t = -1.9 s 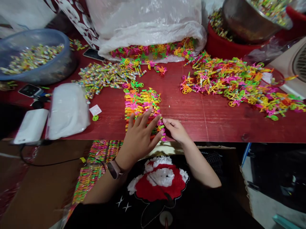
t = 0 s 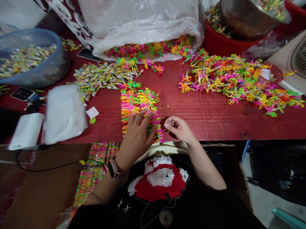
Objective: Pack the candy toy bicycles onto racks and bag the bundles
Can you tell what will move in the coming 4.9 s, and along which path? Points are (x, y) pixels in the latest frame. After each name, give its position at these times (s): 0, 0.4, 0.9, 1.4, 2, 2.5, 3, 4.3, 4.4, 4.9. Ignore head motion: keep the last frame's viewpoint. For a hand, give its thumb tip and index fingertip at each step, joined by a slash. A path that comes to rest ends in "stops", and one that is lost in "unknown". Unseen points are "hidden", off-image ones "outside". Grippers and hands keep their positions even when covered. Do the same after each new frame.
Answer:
left hand: (156, 126)/(156, 114) (157, 127)/(156, 115) (160, 130)/(157, 115) (161, 131)/(157, 116) (160, 130)/(157, 116) (160, 130)/(157, 115) (110, 123)/(105, 110) (153, 139)/(158, 135) (153, 138)/(159, 135) (152, 135)/(159, 134)
right hand: (162, 125)/(164, 126) (160, 128)/(160, 130) (162, 135)/(162, 132) (161, 133)/(163, 133) (165, 142)/(163, 140) (162, 139)/(161, 139) (166, 130)/(163, 117) (158, 128)/(161, 121) (158, 128)/(161, 122) (159, 126)/(162, 122)

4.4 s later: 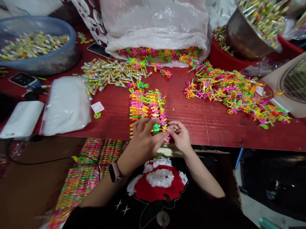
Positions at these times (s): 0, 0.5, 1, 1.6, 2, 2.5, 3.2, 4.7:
left hand: (162, 139)/(168, 136) (161, 135)/(167, 135) (168, 136)/(166, 136) (136, 121)/(128, 106) (130, 120)/(129, 108) (129, 121)/(128, 109) (134, 121)/(130, 108) (119, 111)/(116, 98)
right hand: (167, 129)/(168, 124) (167, 127)/(169, 124) (169, 127)/(170, 126) (168, 129)/(168, 128) (168, 124)/(167, 126) (166, 131)/(163, 128) (165, 131)/(162, 128) (165, 88)/(158, 85)

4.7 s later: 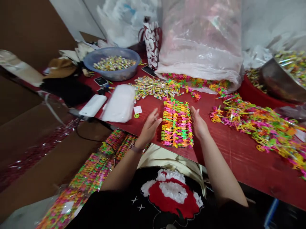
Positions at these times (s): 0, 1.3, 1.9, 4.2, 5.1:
rack bundle of colorful toy bicycles: (177, 123) (177, 123) (177, 123) (171, 125) (173, 141)
clear plastic bag: hidden hidden (170, 203) (173, 151) (173, 151)
left hand: (159, 118)/(157, 108) (180, 163)/(185, 167) (157, 158)/(143, 174) unknown
right hand: (198, 110)/(190, 106) (200, 175)/(222, 150) (203, 201)/(190, 203) (189, 136)/(192, 139) (193, 155)/(193, 155)

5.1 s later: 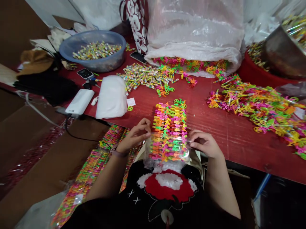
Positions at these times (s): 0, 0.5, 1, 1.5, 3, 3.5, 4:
rack bundle of colorful toy bicycles: (169, 131) (166, 134) (173, 161) (169, 167) (171, 197) outside outside
clear plastic bag: (168, 141) (166, 138) (173, 156) (169, 159) (172, 187) outside outside
left hand: (151, 133)/(149, 135) (150, 115)/(150, 119) (136, 164)/(140, 161) (117, 90)/(115, 86) outside/(172, 218) unknown
right hand: (189, 143)/(190, 143) (189, 119)/(189, 121) (223, 161)/(211, 161) (204, 185)/(202, 184) (201, 205)/(201, 202) unknown

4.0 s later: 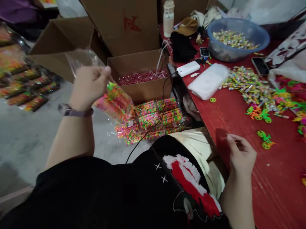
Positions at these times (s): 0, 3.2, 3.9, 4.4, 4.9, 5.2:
right hand: (229, 136)/(230, 135) (221, 136)/(218, 135) (222, 135)/(219, 135) (223, 137)/(219, 136) (224, 138)/(219, 137) (225, 139)/(220, 138)

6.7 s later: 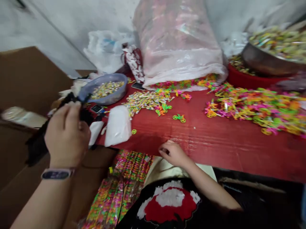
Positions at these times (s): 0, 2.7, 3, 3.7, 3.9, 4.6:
black plastic rack: (50, 130) (151, 132) stops
black plastic rack: (50, 130) (207, 155) (207, 155) (223, 154) (221, 152) (216, 152)
pink and yellow toy bicycle: hidden outside (251, 158) (203, 138) (204, 138) (195, 141)
pink and orange toy bicycle: hidden (245, 144) (245, 144) (245, 144) (245, 144) (238, 139)
right hand: (160, 151)/(158, 153) (286, 145)/(285, 147) (235, 151)/(231, 148) (194, 139)/(194, 139) (197, 138)/(196, 139) (247, 137)/(238, 134)

